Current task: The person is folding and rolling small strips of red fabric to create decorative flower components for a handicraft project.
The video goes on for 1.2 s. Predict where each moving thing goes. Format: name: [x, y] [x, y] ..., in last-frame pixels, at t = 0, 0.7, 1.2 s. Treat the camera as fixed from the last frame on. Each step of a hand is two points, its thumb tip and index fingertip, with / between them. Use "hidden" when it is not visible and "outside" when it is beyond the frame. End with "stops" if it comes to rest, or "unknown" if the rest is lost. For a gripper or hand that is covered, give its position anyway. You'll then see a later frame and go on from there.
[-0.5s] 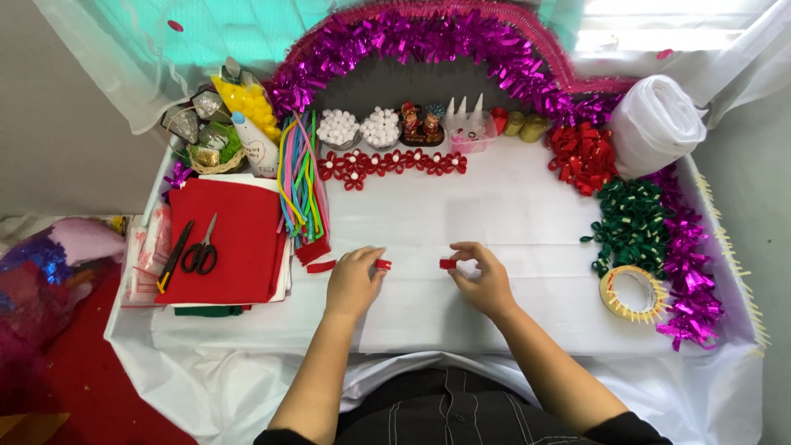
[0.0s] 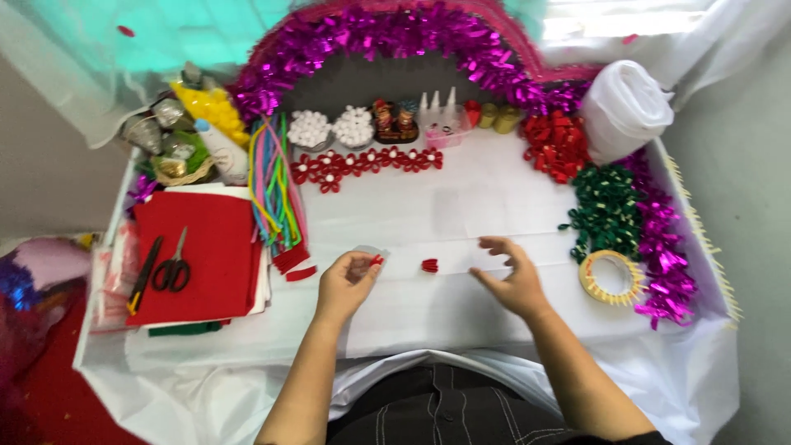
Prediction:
folded red fabric strip: [376, 260] [358, 264] [359, 269]
small piece of yellowish tape: hidden [718, 268] [631, 261]
left hand: [378, 267]/[373, 258] [357, 267]/[361, 261] [357, 271]/[361, 266]
right hand: [471, 271]/[482, 242] [721, 270]/[737, 265] [633, 259]/[632, 268]

